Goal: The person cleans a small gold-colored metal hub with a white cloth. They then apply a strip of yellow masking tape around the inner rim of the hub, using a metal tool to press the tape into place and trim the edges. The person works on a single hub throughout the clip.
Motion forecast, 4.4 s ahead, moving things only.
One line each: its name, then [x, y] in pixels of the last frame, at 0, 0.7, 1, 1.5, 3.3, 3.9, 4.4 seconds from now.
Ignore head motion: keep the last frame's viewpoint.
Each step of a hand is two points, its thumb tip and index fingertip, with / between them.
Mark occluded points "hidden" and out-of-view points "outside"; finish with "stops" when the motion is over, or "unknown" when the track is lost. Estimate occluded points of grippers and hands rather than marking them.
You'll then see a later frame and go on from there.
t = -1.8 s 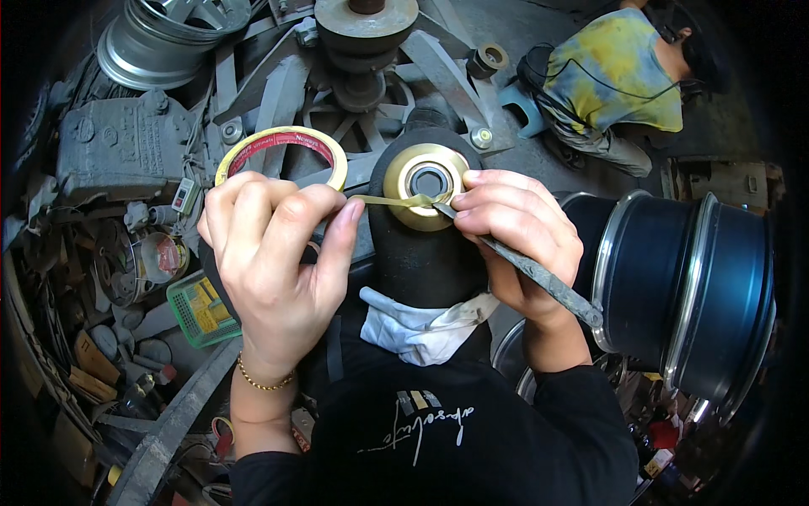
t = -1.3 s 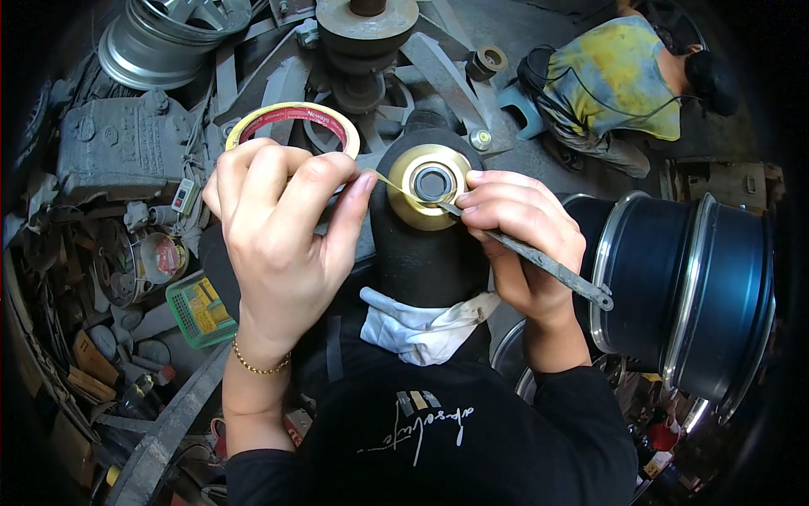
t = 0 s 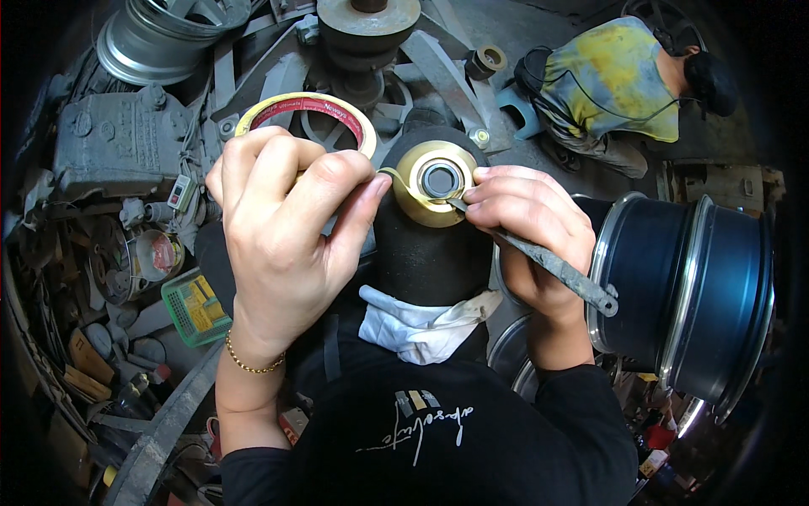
yellow masking tape roll: [306, 135] [319, 123] [329, 119] [333, 138] [325, 213] [323, 181] [324, 159]
flat metal blade tool: [536, 254] [590, 243] [511, 177] [479, 162] [560, 199] [501, 214] [483, 216]
strip of yellow masking tape: [411, 194] [415, 194] [419, 194] [427, 201] [421, 234] [427, 231] [427, 222]
left hand: [364, 181]/[355, 172] [372, 176]/[369, 164] [380, 176]/[377, 163] [380, 199]/[378, 187] [390, 268]/[381, 259] [385, 244]/[380, 231] [380, 218]/[371, 209]
right hand: [482, 229]/[475, 203] [532, 226]/[526, 216] [435, 232]/[485, 146] [448, 237]/[468, 133] [502, 208]/[498, 170] [491, 198]/[469, 181] [491, 202]/[471, 188]

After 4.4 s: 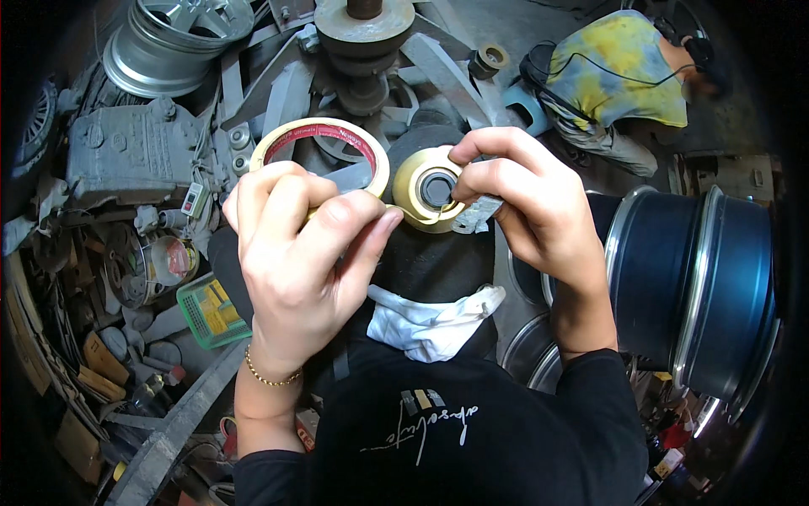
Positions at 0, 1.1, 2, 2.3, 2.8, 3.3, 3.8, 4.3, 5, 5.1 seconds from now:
yellow masking tape roll: [319, 163] [318, 159] [319, 138] [319, 138] [317, 141] [316, 168] [315, 174] [313, 168] [308, 164] [306, 164]
flat metal blade tool: [478, 213] [471, 225] [452, 226] [449, 225] [449, 224] [443, 223] [443, 223] [441, 222] [431, 220] [428, 219]
strip of yellow masking tape: [421, 220] [417, 221] [413, 194] [413, 192] [414, 191] [407, 211] [405, 213] [403, 209] stops
left hand: [376, 218]/[363, 209] [379, 216]/[366, 204] [397, 204]/[366, 178] [400, 209]/[367, 180] [399, 208]/[366, 184] [380, 226]/[369, 215] [380, 231]/[368, 223] [375, 220]/[359, 216] stops

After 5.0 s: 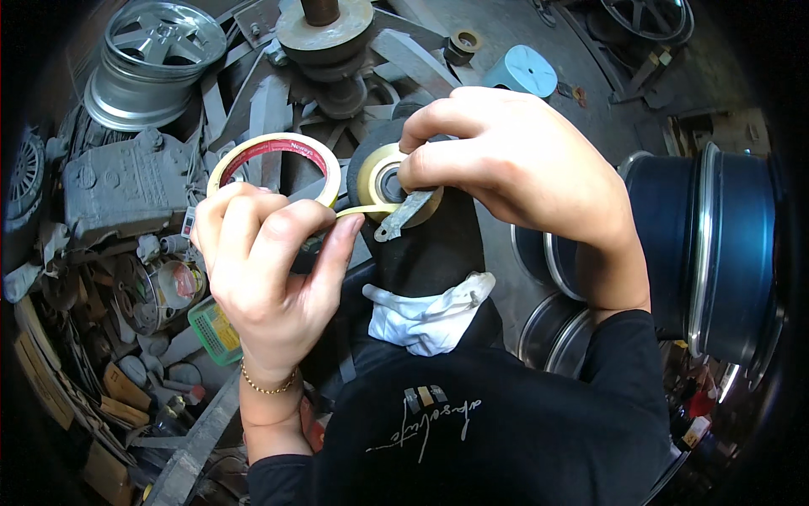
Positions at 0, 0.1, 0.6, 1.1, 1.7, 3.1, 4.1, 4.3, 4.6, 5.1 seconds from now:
yellow masking tape roll: [274, 178] [273, 179] [272, 184] [265, 188] [281, 215] outside [325, 18] stops
flat metal blade tool: [403, 214] [400, 214] [404, 209] [455, 185] [477, 137] [566, 79] hidden hidden outside [350, 207]
strip of yellow masking tape: [370, 209] [367, 210] [363, 215] [371, 207] [388, 185] [452, 43] [531, 5] [492, 16] [410, 78] [245, 294]
left hand: [345, 222]/[323, 217] [345, 223]/[323, 218] [340, 230]/[320, 223] [313, 251]/[291, 208] [299, 249]/[272, 233] outside [321, 149]/[352, 144] [371, 220]/[395, 217] [289, 182]/[300, 167] [261, 223]/[328, 176]
right hand: [451, 172]/[423, 170] [451, 174]/[423, 170] [448, 182]/[415, 166] [467, 176]/[457, 157] [493, 157]/[495, 128] [582, 107]/[592, 86] unknown

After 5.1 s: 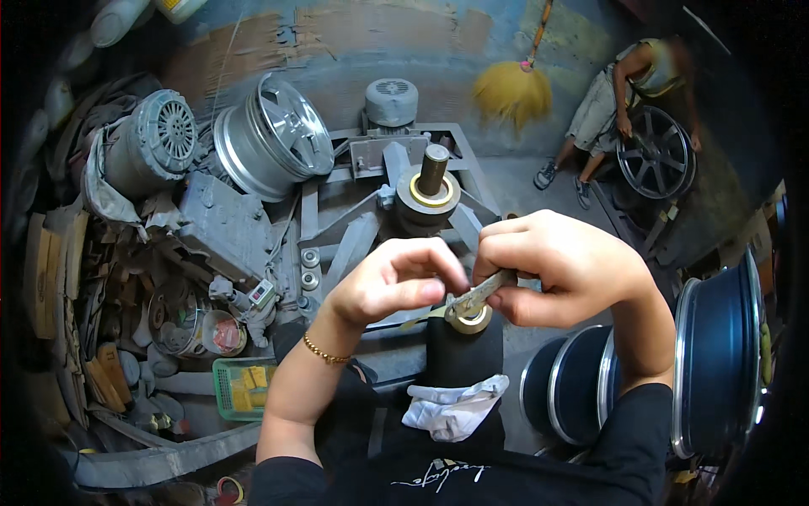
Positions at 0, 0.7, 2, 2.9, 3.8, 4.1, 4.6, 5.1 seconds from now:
flat metal blade tool: [480, 293] [580, 242] [491, 308] [494, 283] [490, 299] [489, 304] [497, 307] [501, 310]
strip of yellow masking tape: [423, 318] [466, 307] [457, 325] [464, 319] [467, 321] [465, 321] [464, 322] [472, 332]
left hand: [441, 293]/[461, 287] [443, 315]/[441, 309] [444, 330]/[441, 319] [449, 332]/[456, 304] [452, 319]/[443, 309] [451, 319]/[442, 309] [454, 331]/[446, 321] [459, 340]/[446, 328]
right hand: [505, 309]/[493, 282] [550, 270]/[531, 236] [490, 317]/[475, 289] [494, 307]/[481, 275] [493, 307]/[480, 280] [495, 309]/[480, 284] [499, 319]/[486, 289] [501, 322]/[489, 302]

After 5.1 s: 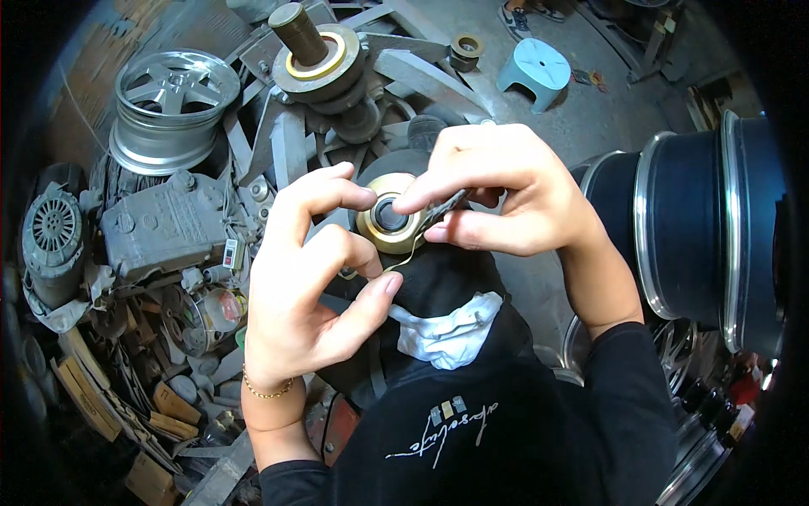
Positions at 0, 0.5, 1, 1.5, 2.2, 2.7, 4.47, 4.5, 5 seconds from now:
flat metal blade tool: [442, 209] [414, 212] [426, 196] [625, 204] [539, 230] [526, 236] [509, 246] [512, 244] [508, 253]
strip of yellow masking tape: [404, 259] [387, 247] [388, 244] [391, 247] [387, 242] [387, 239] [394, 234] [395, 235] [404, 233]
left hand: [386, 280]/[354, 273] [376, 259]/[355, 249] [372, 256]/[352, 249] [379, 266]/[356, 255] [376, 266]/[352, 251] [373, 259]/[354, 245] [369, 242]/[352, 236] [368, 243]/[351, 237] [377, 243]/[361, 233]
right hand: [451, 228]/[410, 206] [433, 228]/[408, 208] [441, 209]/[414, 186] [580, 256]/[485, 173] [521, 292]/[468, 233] [488, 259]/[450, 225] [456, 258]/[437, 232] [458, 260]/[440, 233] [452, 269]/[441, 236]

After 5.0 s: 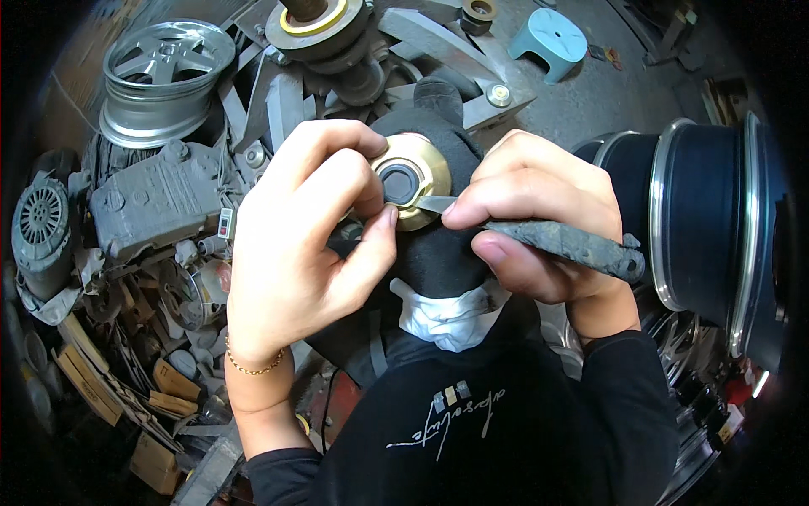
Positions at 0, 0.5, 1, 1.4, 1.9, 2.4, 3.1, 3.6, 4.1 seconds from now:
flat metal blade tool: [537, 235] [533, 235] [541, 237] [552, 229] [490, 217] [526, 250] [523, 241] stops
left hand: [379, 214]/[360, 203] [371, 223]/[356, 211] [376, 220]/[360, 204] [380, 211]/[366, 190] [383, 213]/[370, 206] [383, 220]/[367, 211] [384, 200]/[371, 193] [386, 201]/[371, 190] [387, 197]/[376, 183]
right hand: [469, 251]/[457, 210] [465, 252]/[453, 207] [485, 267]/[472, 206] [542, 280]/[527, 230] [513, 273]/[514, 225] [489, 263]/[490, 232] [487, 246]/[481, 230] [487, 234]/[475, 233] [489, 230]/[476, 228]

